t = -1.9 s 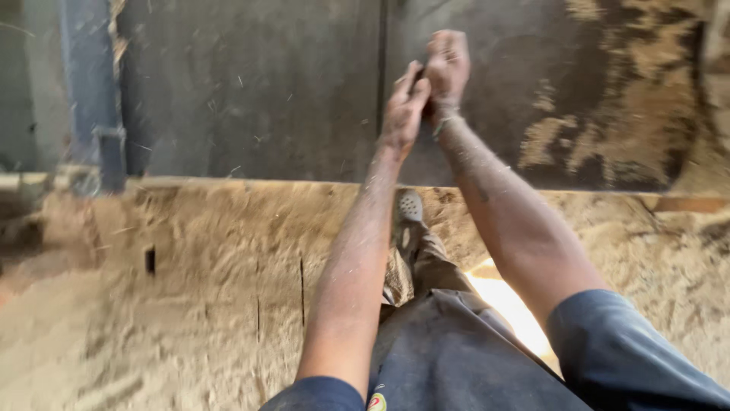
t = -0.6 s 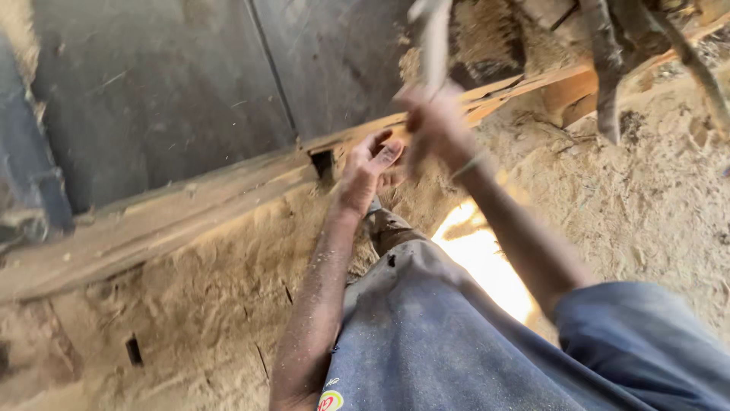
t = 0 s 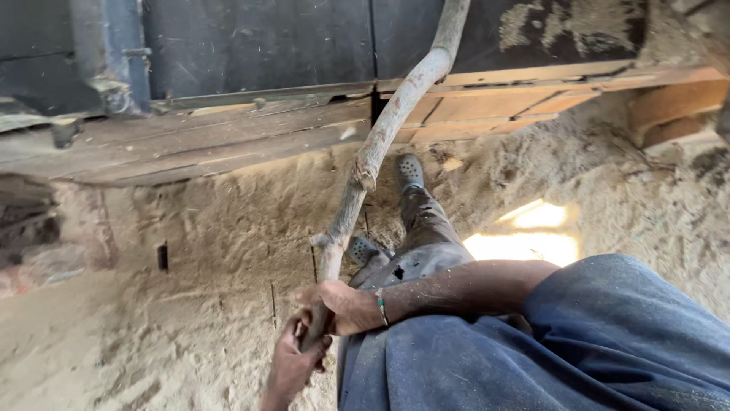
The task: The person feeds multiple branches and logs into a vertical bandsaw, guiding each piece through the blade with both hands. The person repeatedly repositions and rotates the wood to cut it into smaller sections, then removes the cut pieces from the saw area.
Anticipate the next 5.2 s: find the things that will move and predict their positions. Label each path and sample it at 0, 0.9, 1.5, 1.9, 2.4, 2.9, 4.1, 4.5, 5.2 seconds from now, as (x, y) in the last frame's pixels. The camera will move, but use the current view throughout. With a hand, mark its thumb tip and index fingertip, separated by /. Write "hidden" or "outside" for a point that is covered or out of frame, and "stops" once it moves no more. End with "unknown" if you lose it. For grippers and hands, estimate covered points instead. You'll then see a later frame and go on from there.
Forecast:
knobby grey bent branch: (382, 137) (334, 55) outside (351, 0) (391, 16) (419, 5) outside outside outside
left hand: (330, 334)/(313, 310) (342, 230)/(333, 224) (336, 85)/(337, 95) (377, 79)/(398, 89) (433, 103)/(446, 98) (457, 70)/(452, 63) (432, 57)/(420, 54) (436, 57)/(433, 60) (452, 112)/(450, 111)
right hand: (299, 297)/(296, 304) (313, 204)/(307, 200) (310, 59)/(303, 60) (366, 61)/(370, 46) (431, 100)/(438, 74) (446, 68)/(459, 49) outside (451, 42)/(446, 49) outside

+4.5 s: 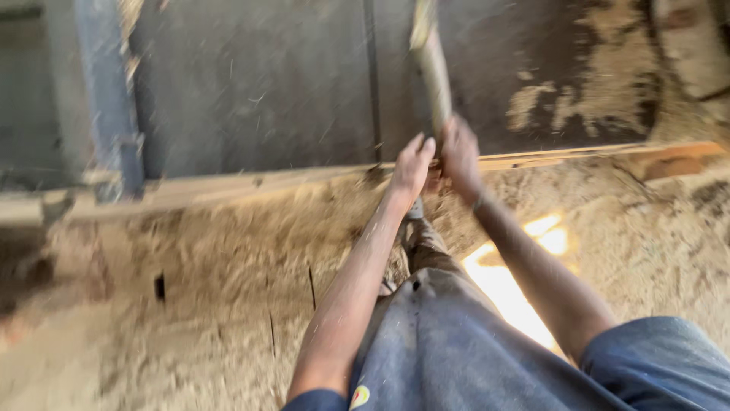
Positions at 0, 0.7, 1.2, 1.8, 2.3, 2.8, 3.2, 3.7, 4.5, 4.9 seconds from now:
knobby grey bent branch: (432, 63) outside outside hidden hidden hidden hidden hidden hidden hidden
long green-barked branch: hidden outside outside (507, 138) (391, 247) (364, 264) (375, 229) (358, 149) (387, 143) (399, 141)
left hand: (433, 143)/(430, 136) (449, 204)/(447, 195) (447, 216)/(442, 204) (446, 288)/(444, 232) outside outside (376, 404)/(372, 383) (358, 286)/(356, 271) (408, 278)/(388, 229) (417, 265)/(407, 229)
right hand: (449, 121)/(445, 124) outside outside (447, 232)/(438, 226) (349, 328)/(342, 336) (340, 333)/(354, 312) (354, 279)/(367, 267) (344, 147)/(356, 148) (398, 213)/(421, 183) (415, 214)/(433, 186)

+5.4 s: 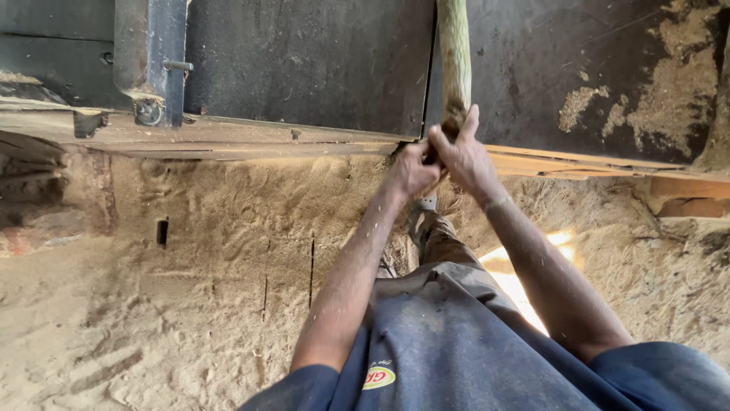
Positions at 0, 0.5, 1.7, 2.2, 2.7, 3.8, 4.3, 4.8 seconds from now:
long green-barked branch: (455, 63) (462, 20) hidden hidden hidden hidden hidden hidden
curved pale branch with dark knot: hidden hidden hidden hidden (470, 81) (452, 32) (466, 15) outside
left hand: (442, 161)/(443, 158) (441, 101)/(427, 85) (448, 185)/(431, 169) (482, 165)/(471, 151) (462, 177)/(444, 157) (472, 90)/(444, 98) (484, 55)/(466, 93) (470, 14)/(456, 50)
right hand: (440, 127)/(480, 107) (447, 45)/(472, 37) outside unknown

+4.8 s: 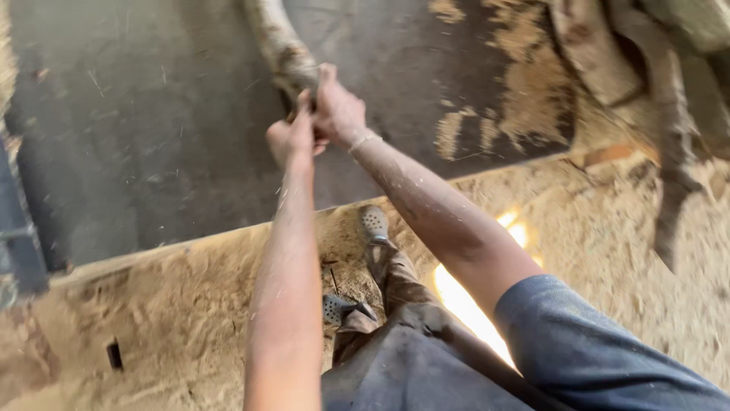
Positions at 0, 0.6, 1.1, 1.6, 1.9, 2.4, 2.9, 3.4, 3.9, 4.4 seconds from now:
curved pale branch with dark knot: (283, 48) (285, 19) hidden hidden hidden hidden hidden hidden hidden hidden
straight grey-green log: (696, 23) (682, 2) outside (518, 81) (412, 167) (321, 236) (307, 228) (298, 179) (284, 131) (317, 79)
left hand: (308, 90)/(312, 121) (324, 148)/(314, 147) (326, 158)/(315, 149) (376, 235)/(368, 227) (386, 254)/(369, 234) (363, 301)/(343, 274) (354, 292)/(332, 271) (340, 230)/(319, 215) (313, 182)/(297, 173) (300, 137)/(286, 127)
right hand: (302, 106)/(328, 73) (649, 32)/outside (667, 3)/outside (556, 76)/(570, 46) (423, 195)/(429, 171) (347, 301)/(373, 248) (336, 280)/(360, 231) (324, 220)/(348, 177) (308, 168)/(327, 131) (345, 146)/(363, 112)

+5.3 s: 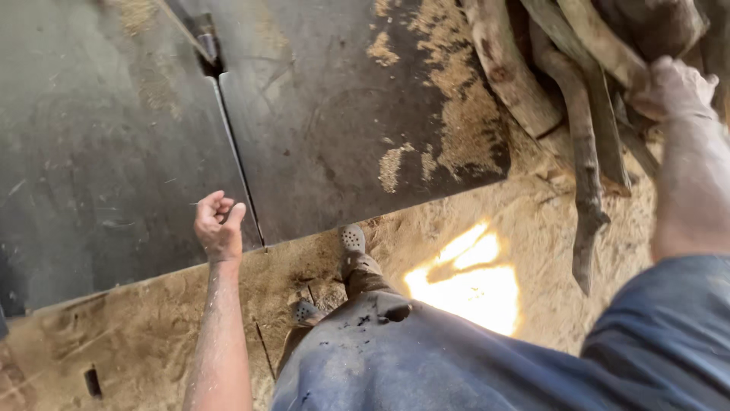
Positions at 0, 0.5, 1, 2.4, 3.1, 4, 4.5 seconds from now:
slender bowed pale branch: (602, 41) (591, 33) (336, 170) (216, 295) (203, 244) (246, 206) (245, 189)
left hand: (240, 206)/(224, 195) (368, 254)/(362, 260) (377, 317)/(387, 289) (266, 351)/(291, 353) (234, 234)/(266, 233) (289, 231)/(304, 225) (290, 221)/(296, 210)
right hand: (630, 88)/(654, 70) (584, 68)/(592, 34) (344, 188)/(352, 185) (280, 384)/(272, 391) (259, 276)/(264, 274) (297, 299)/(307, 264) (286, 244)/(287, 214)

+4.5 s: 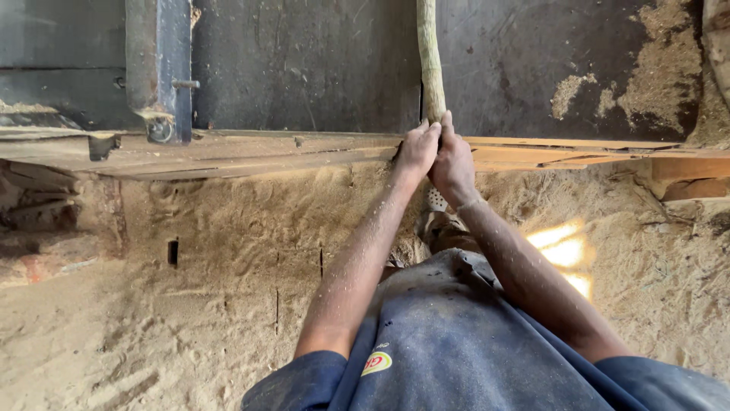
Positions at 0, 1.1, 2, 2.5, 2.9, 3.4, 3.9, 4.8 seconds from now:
thick curved log with saw notch: (715, 60) (715, 60) (721, 52) (725, 48) (663, 59) (657, 92) stops
greenish kinked branch: outside outside outside outside outside outside outside (399, 126)
left hand: (436, 122)/(435, 121) (452, 104)/(448, 104) (450, 126)/(445, 108) (458, 126)/(450, 102) (460, 125)/(453, 102) (456, 130)/(451, 108) (547, 180)/(531, 177) (360, 204)/(366, 213)
right hand: (434, 135)/(445, 109) (462, 90)/(492, 62) (694, 74)/outside (682, 65)/(728, 54) (634, 100)/(677, 76) (713, 184)/outside outside (366, 171)/(375, 168)

